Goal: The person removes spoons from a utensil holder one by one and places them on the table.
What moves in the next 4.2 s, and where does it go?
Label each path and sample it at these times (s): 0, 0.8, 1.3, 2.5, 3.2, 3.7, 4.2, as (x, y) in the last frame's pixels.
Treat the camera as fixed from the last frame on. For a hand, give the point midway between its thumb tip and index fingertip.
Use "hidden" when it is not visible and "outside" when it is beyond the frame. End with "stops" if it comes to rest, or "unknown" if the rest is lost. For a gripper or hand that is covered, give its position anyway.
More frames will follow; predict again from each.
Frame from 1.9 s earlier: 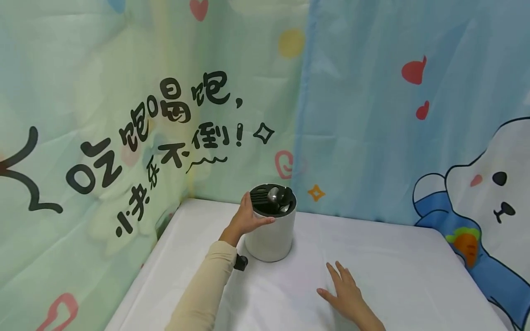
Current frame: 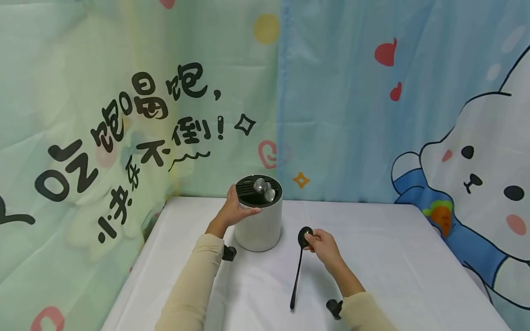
long black spoon: (299, 264) (293, 288) stops
smaller white-handled steel spoon: (269, 194) (269, 194) (269, 194) (269, 194) (269, 187) (306, 209) (317, 286)
right hand: (321, 231) (313, 256) (317, 249) (284, 192) (296, 176) (328, 189) (336, 256)

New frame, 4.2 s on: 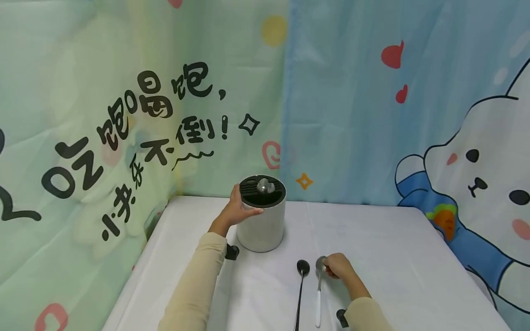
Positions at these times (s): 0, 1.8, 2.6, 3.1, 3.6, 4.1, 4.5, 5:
larger white-handled steel spoon: (263, 186) (263, 186) (263, 186) (259, 187) (265, 182) (302, 174) (336, 215) (340, 270)
right hand: (339, 258) (341, 242) (284, 179) (278, 186) (288, 167) (329, 152) (355, 188) (354, 236)

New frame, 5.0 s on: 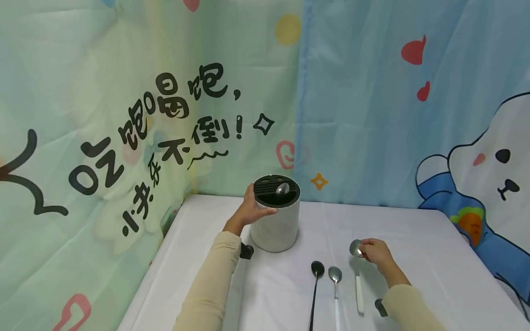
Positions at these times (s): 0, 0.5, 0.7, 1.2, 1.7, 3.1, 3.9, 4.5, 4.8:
larger white-handled steel spoon: (357, 273) (356, 297) stops
pink-handled steel spoon: (282, 189) (282, 189) (282, 189) (282, 189) (282, 189) (281, 189) (295, 176) (370, 232) (380, 268)
right hand: (371, 239) (365, 258) (366, 261) (369, 262) unknown

